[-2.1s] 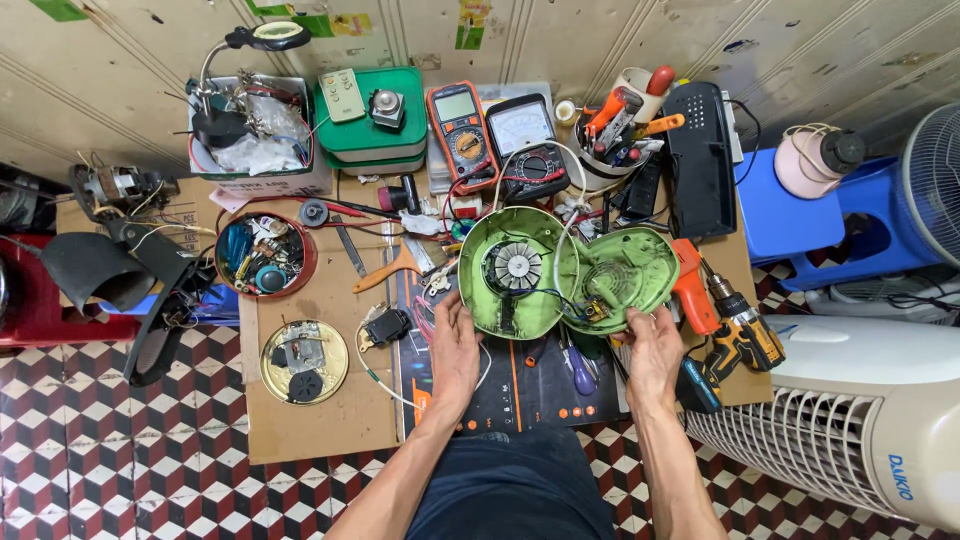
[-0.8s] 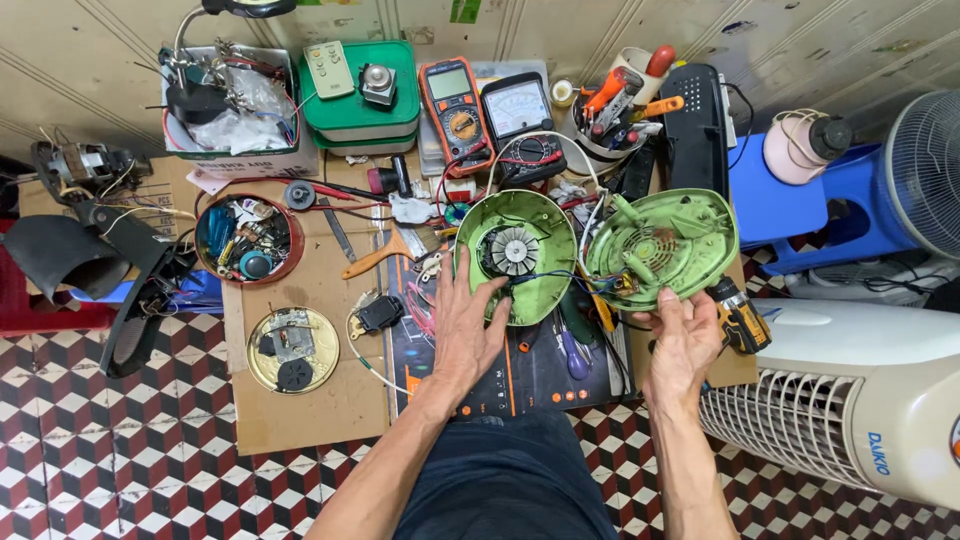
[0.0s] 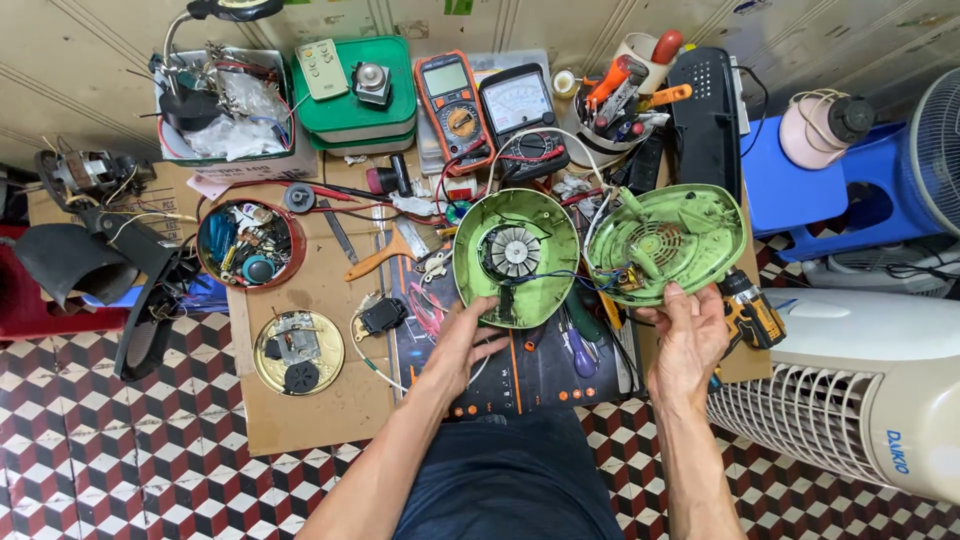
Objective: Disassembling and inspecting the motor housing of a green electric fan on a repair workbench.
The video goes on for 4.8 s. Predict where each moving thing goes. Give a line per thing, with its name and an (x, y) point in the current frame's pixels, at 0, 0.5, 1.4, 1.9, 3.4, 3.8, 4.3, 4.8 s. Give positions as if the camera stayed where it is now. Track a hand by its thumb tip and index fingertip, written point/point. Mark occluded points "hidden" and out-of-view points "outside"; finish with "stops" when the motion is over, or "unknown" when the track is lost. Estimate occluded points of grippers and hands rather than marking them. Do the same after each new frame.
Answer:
green vented base cover: (666, 245) (661, 245) (655, 237) (636, 205) (636, 220) (660, 222) (652, 224) (642, 217)
white power cord: (582, 145) (582, 145) (582, 145) (582, 145) (538, 205) (512, 187) (513, 171) (466, 197)
left hand: (489, 298)/(484, 294) (503, 294)/(504, 299) (504, 288)/(511, 292) (489, 296)/(472, 286) (549, 258)/(552, 258) (529, 239)/(536, 244) (537, 238)/(537, 233) (506, 243)/(500, 232)
right hand: (674, 286)/(678, 278) (673, 298)/(681, 284) (671, 297)/(683, 274) (652, 283)/(674, 250) (639, 297)/(660, 269) (652, 297)/(676, 259) (651, 294)/(669, 259) (642, 288)/(660, 251)

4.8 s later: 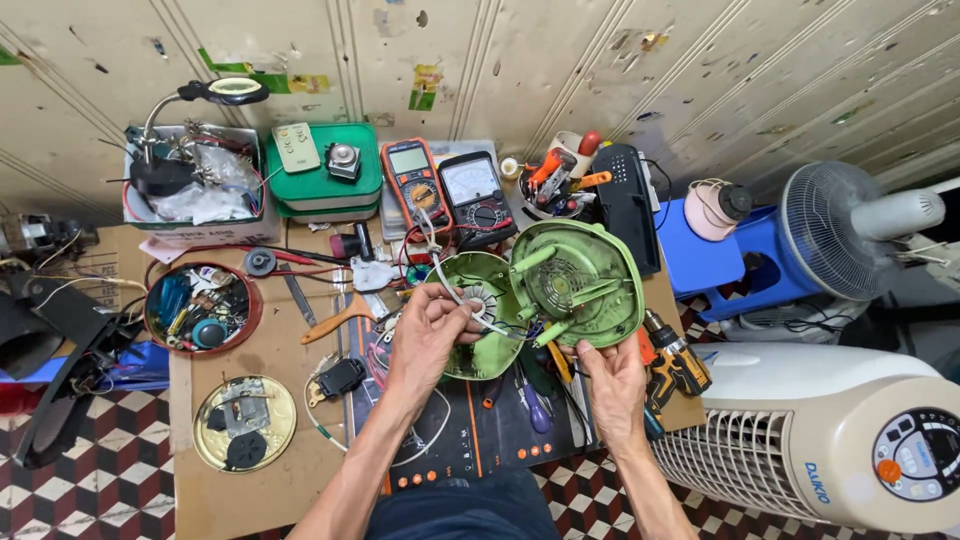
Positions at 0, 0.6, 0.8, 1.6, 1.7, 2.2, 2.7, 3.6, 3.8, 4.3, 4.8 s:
green vented base cover: (578, 283) (578, 283) (568, 286) (572, 284) (571, 287) (564, 290) (535, 310) (460, 281) (420, 289) (381, 315) (366, 336)
white power cord: (437, 262) (434, 254) (437, 242) (442, 245) (440, 246) (437, 234) (436, 221) (372, 220) (375, 222) (393, 233) (393, 230)
left hand: (466, 306)/(459, 297) (465, 288)/(460, 281) (465, 274)/(460, 268) (471, 280)/(468, 277) (468, 276)/(466, 277) (467, 270)/(465, 275) (461, 261)/(465, 263) (412, 248)/(422, 249) (377, 274)/(392, 271) (366, 299)/(392, 289) (355, 305)/(380, 298)
right hand: (583, 343)/(594, 312) (581, 343)/(588, 321) (577, 344)/(583, 324) (577, 343)/(580, 319) (574, 344)/(583, 320) (572, 344)/(578, 320) (559, 355)/(571, 334) (550, 342)/(567, 307) (507, 360)/(498, 345) (464, 361)/(466, 337) (458, 364)/(457, 352)

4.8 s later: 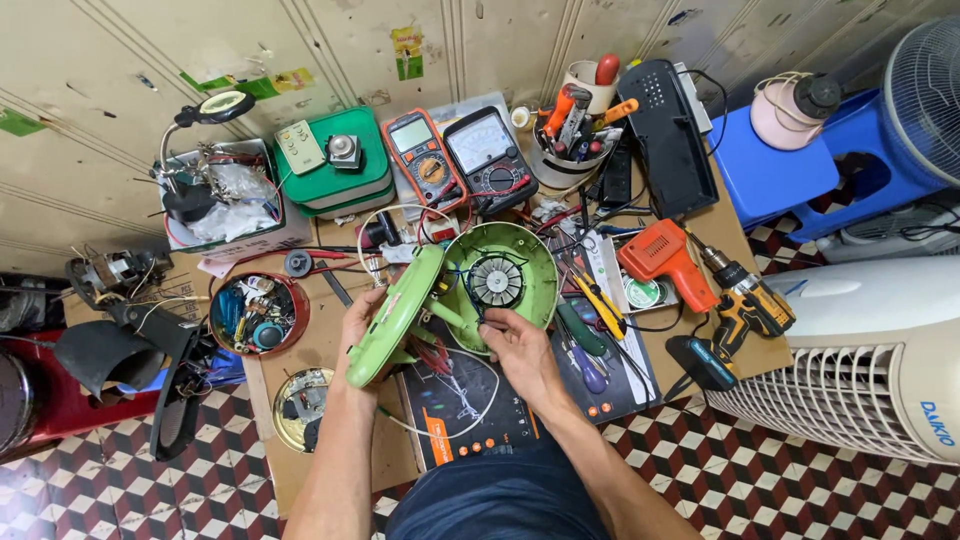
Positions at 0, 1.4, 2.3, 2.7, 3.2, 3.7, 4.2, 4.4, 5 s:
green vented base cover: (396, 315) (443, 264) (465, 257) (498, 261) (486, 233) (461, 228) (482, 243) (488, 245) (514, 268)
green motor housing: (498, 287) (498, 287) (501, 294) (494, 308) (486, 294) (481, 282) (493, 296) (495, 298) (479, 310)
white power cord: (393, 208) (377, 189) (382, 190) (389, 194) (384, 196) (389, 204) (381, 197) (385, 197) (403, 204)
left hand: (380, 287)/(405, 276) (395, 237)/(403, 230) (403, 229)/(409, 227) (431, 236)/(424, 227) (420, 228)/(420, 223) (408, 247)/(413, 243) (416, 232)/(423, 227) (421, 230)/(423, 225) (460, 232)/(454, 214)
right hand: (483, 333)/(484, 321) (515, 303)/(506, 308) (464, 309)/(466, 302) (463, 329)/(485, 314) (493, 318)/(503, 297) (470, 328)/(481, 287) (495, 335)/(483, 304) (495, 337)/(479, 303) (485, 334)/(483, 298)

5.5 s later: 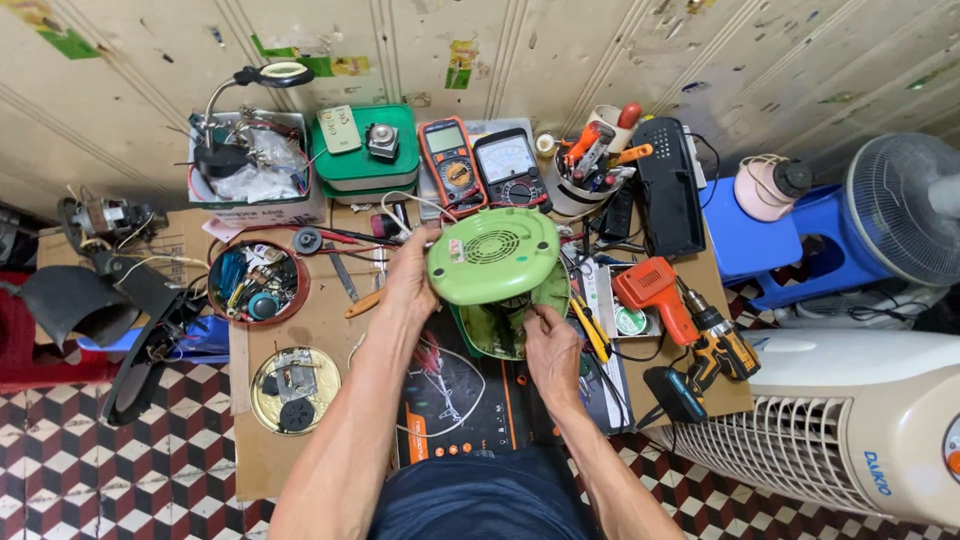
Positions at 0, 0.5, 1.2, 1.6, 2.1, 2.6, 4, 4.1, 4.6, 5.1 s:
green vented base cover: (492, 255) (488, 282) (519, 289) (520, 293) (518, 289) (532, 286) (539, 302) (531, 304) (522, 300) (522, 301)
green motor housing: (509, 310) (548, 292) (505, 308) (505, 308) (505, 308) (518, 295) (497, 296) (490, 296) (496, 289) (493, 298)
white power cord: (405, 195) (416, 189) (430, 205) (438, 204) (411, 219) (400, 248) (400, 248) (401, 259) (417, 240) (482, 198)
left hand: (437, 231)/(441, 227) (438, 235)/(441, 211) (480, 244)/(477, 225) (499, 247)/(495, 230) (431, 246)/(439, 236) (465, 322)/(455, 286) (451, 306)/(455, 295) (451, 297)/(454, 288) (457, 275)/(455, 272) (500, 235)/(495, 241)
right hand: (530, 311)/(528, 306) (537, 314)/(529, 312) (588, 322)/(587, 305) (502, 360)/(526, 293) (519, 346)/(529, 292) (528, 345)/(540, 284) (576, 299)/(597, 294) (567, 300)/(584, 291) stops

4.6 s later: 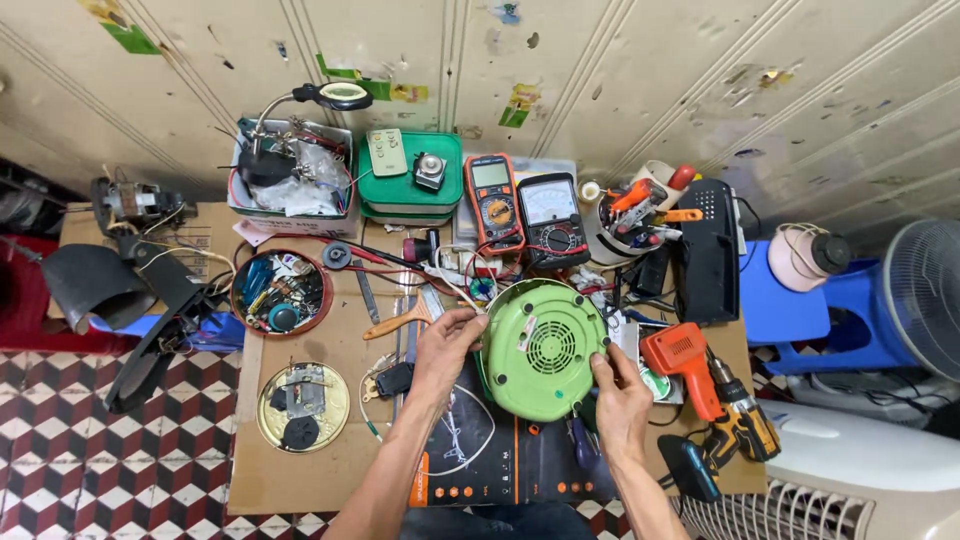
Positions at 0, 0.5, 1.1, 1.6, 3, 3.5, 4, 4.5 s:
green motor housing: (518, 333) (513, 342) (511, 346) (515, 351) (534, 353) stops
white power cord: (447, 283) (519, 245) (518, 238) (513, 241) (522, 236) stops
left hand: (482, 321)/(479, 314) (531, 283)/(524, 287) (529, 278)/(526, 282) (526, 282)/(525, 289) (518, 292)/(513, 285) (517, 310)/(509, 289) stops

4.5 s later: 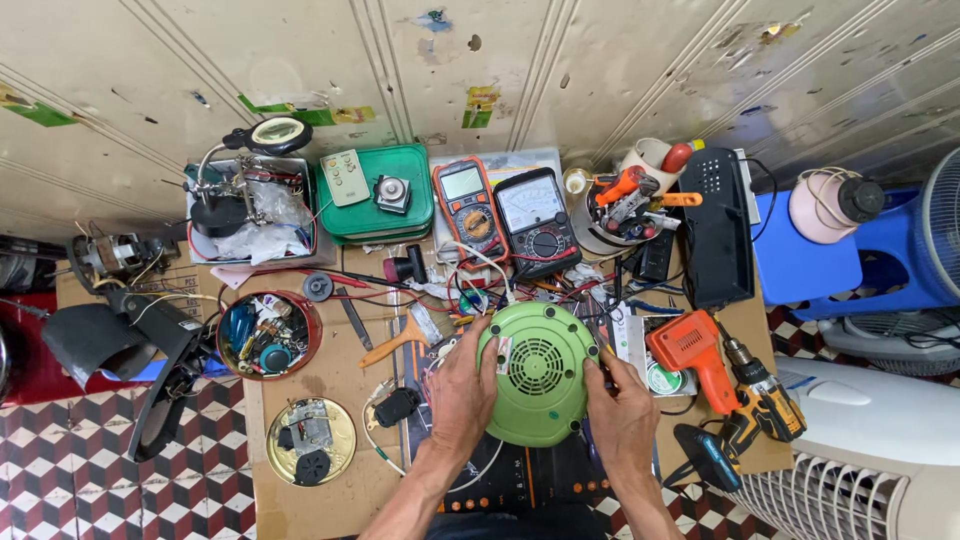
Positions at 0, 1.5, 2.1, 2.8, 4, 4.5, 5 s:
left hand: (493, 343)/(484, 319) (497, 413)/(467, 374) (488, 407)/(468, 376) (487, 409)/(469, 377) (456, 408)/(453, 381) (461, 424)/(458, 389) (471, 421)/(457, 387)

